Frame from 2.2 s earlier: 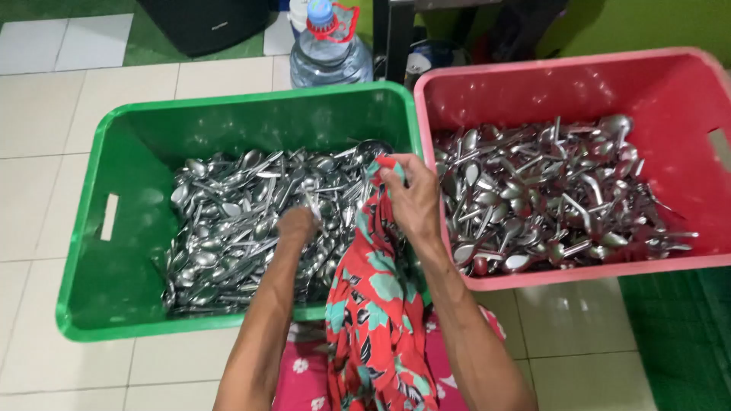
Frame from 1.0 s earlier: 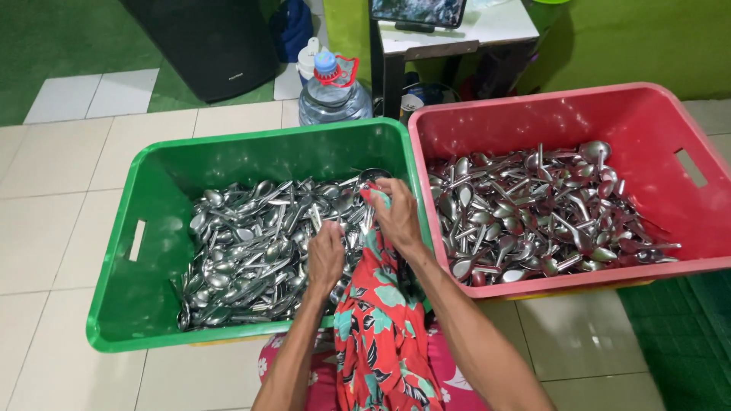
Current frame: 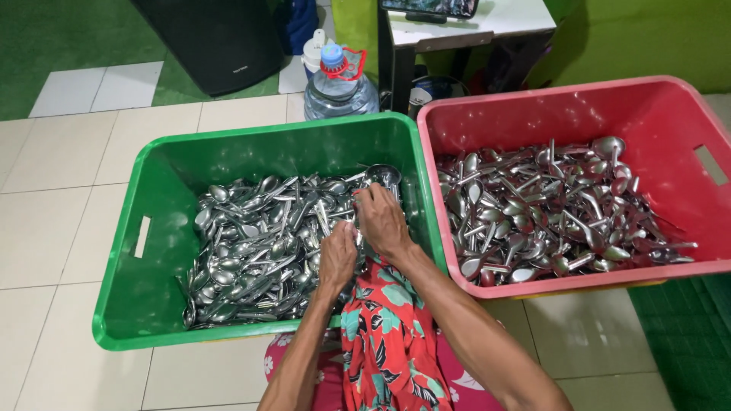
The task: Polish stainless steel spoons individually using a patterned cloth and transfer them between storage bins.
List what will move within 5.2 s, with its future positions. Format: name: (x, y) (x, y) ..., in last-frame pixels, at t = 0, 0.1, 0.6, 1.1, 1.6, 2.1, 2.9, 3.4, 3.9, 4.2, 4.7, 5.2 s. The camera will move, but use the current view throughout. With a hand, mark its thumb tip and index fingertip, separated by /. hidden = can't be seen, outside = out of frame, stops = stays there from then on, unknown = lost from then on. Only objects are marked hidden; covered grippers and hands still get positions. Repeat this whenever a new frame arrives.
red floral cloth: (388, 331) (388, 335) (391, 331) (386, 311) (389, 318) (388, 318) (389, 326) (386, 322) (387, 322) (387, 330) (386, 333) (387, 336)
stainless steel soup spoon: (354, 226) (351, 221) (361, 229) (352, 213) (362, 225) (362, 222) (361, 193) (347, 198) (340, 199) (316, 223) (299, 224) (342, 223)
left hand: (347, 229)/(354, 241) (345, 229)/(353, 241) (354, 233)/(359, 245) (341, 224)/(354, 238) (355, 234)/(365, 249) (356, 229)/(368, 242) (359, 231)/(368, 246) (347, 219)/(353, 221) (343, 215)/(352, 219) (306, 211)/(324, 220) (289, 219)/(306, 219) (339, 229)/(349, 243)
right hand: (361, 206)/(360, 204) (355, 215)/(355, 214) (369, 199)/(367, 201) (370, 192)/(371, 189) (366, 194)/(371, 203) (387, 188)/(383, 205) (353, 202)/(351, 197) (354, 211)/(348, 212) (354, 211)/(347, 215) (338, 240)/(337, 248) (345, 259)/(343, 264) (350, 220)/(349, 215)

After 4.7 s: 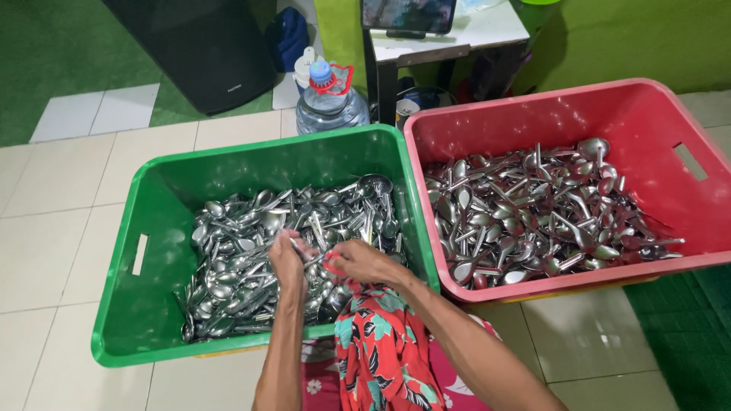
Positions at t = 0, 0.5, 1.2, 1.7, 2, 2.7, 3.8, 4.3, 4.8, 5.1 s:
red floral cloth: (380, 342) (383, 346) (379, 331) (379, 326) (381, 330) (380, 340) (379, 344) (384, 349) (382, 329) (380, 318)
stainless steel soup spoon: (291, 239) (333, 235) (339, 235) (348, 237) (353, 240) (325, 235) (271, 246) (351, 203) hidden hidden
left hand: (282, 234)/(298, 234) (330, 241)/(342, 255) (329, 242)/(339, 245) (336, 242)/(345, 245) (342, 245)/(349, 242) (323, 231)/(332, 227) (242, 244)/(248, 237) (345, 198)/(350, 189) (272, 253)/(273, 250) (286, 259)/(283, 258)
right hand: (336, 271)/(335, 276) (341, 232)/(340, 228) (357, 209)/(352, 208) (370, 201)/(367, 199) (361, 208)/(356, 207) (333, 240)/(338, 250) (340, 264)/(340, 261) (351, 238)/(353, 246) (372, 209)/(373, 203) (374, 196)/(379, 198)

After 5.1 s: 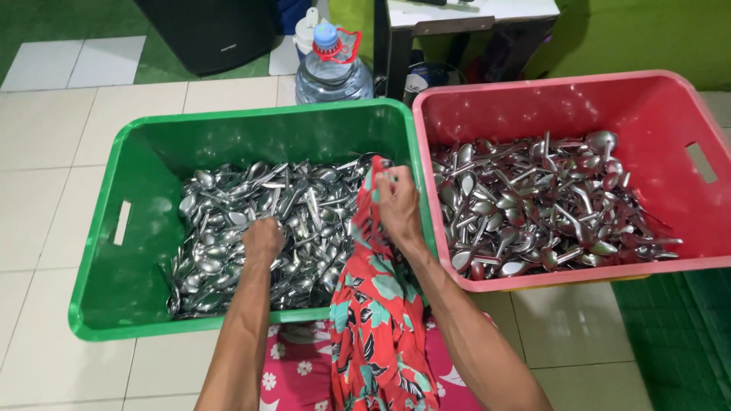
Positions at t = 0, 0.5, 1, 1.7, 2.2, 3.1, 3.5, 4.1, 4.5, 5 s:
red floral cloth: (375, 303) (376, 297) (375, 292) (379, 272) (379, 279) (376, 319) stops
stainless steel soup spoon: hidden hidden hidden hidden (286, 196) (340, 202) (340, 203) (345, 207) stops
left hand: (277, 236)/(275, 235) (263, 245)/(261, 246) (266, 244)/(260, 242) (294, 214)/(278, 204) (288, 207)/(286, 214) (327, 218)/(334, 228) (330, 218)/(335, 228) (333, 219)/(342, 232) (341, 222)/(347, 236) (340, 222)/(342, 235)
right hand: (377, 177)/(382, 179) (374, 194)/(373, 156) (376, 181)/(381, 168) (378, 171)/(376, 165) (370, 174)/(375, 183) (355, 196)/(352, 190) (353, 197)/(354, 195) (361, 194)/(362, 192) (357, 193)/(360, 192) (352, 201)/(354, 198)

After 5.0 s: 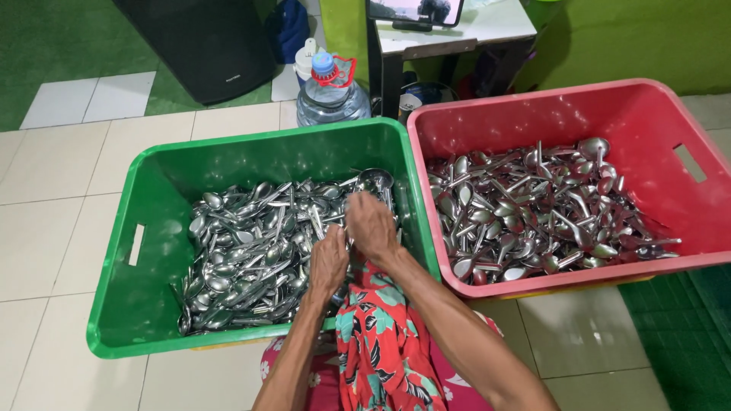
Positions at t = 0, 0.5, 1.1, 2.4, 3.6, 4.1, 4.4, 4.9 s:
stainless steel soup spoon: (346, 224) (347, 220) (338, 223) (350, 221) (363, 198) (332, 218) (323, 226) (320, 222)
left hand: (340, 233)/(343, 246) (334, 231)/(345, 243) (338, 236)/(339, 235) (349, 236)/(349, 239) (357, 236)/(352, 231) (318, 215)/(311, 211) (305, 219)/(310, 214) (312, 228)/(315, 220)
right hand: (351, 213)/(353, 210) (362, 203)/(362, 201) (341, 209)/(340, 211) (354, 203)/(352, 202) (359, 206)/(359, 206) (347, 223)/(348, 233) (349, 213)/(348, 224) (323, 233)/(324, 234)

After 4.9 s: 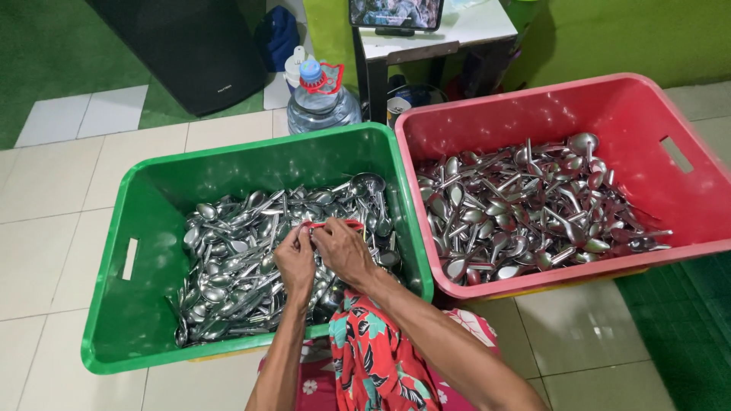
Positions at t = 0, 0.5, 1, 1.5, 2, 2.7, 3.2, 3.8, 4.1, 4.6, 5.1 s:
red floral cloth: (375, 348) (374, 349) (373, 326) (371, 339) (372, 334) (371, 323) (372, 319) (371, 316) (372, 343) stops
stainless steel soup spoon: (313, 228) (308, 229) (307, 226) (306, 232) (301, 234) (345, 231) (353, 232) (349, 225) (326, 228) (307, 217) (283, 224)
left hand: (305, 235)/(308, 227) (295, 233)/(300, 223) (280, 233)/(284, 224) (295, 228)/(302, 225) (284, 229)/(288, 224) (339, 246)/(344, 249) (345, 243)/(351, 249) (346, 244)/(355, 248) (342, 252)/(339, 239) (313, 222)/(327, 212) (275, 227)/(295, 223)
right hand: (316, 239)/(317, 240) (324, 235)/(326, 237) (359, 210)/(364, 215) (320, 243)/(325, 248) (335, 245)/(341, 252) (357, 201)/(351, 208) (368, 192)/(366, 195) (381, 190)/(376, 196) (329, 228)/(335, 237) (313, 237)/(326, 246) (302, 268)/(304, 267)

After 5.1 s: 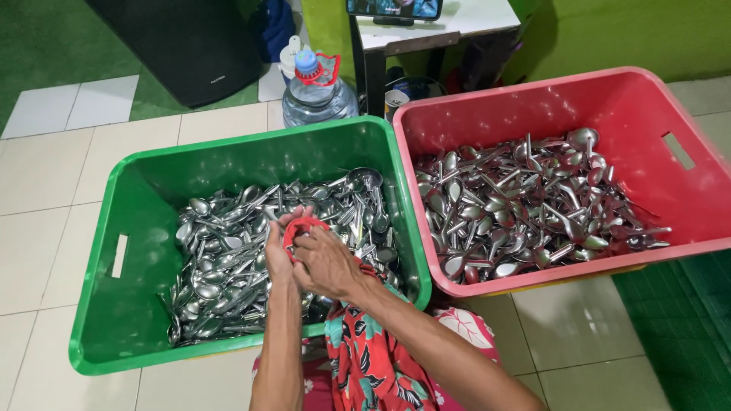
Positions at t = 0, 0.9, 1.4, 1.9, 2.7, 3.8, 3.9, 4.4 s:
red floral cloth: (369, 345) (368, 341) (368, 346) (371, 335) (368, 343) (361, 324) (360, 317) (363, 305)
stainless steel soup spoon: (278, 221) (308, 236) (303, 233) (333, 233) (294, 198) hidden hidden hidden
left hand: (270, 224)/(290, 220) (295, 221)/(319, 230) (302, 230)/(319, 230) (327, 230)/(339, 257) (304, 212)/(299, 199) (263, 250)/(263, 250) (262, 252)/(262, 254) (275, 253)/(276, 258)
right hand: (297, 266)/(299, 264) (319, 222)/(316, 231) (310, 242)/(305, 236) (341, 217)/(335, 209) (333, 245)/(338, 250) (363, 198)/(369, 182) (362, 192)/(369, 190) (365, 183)/(378, 196)

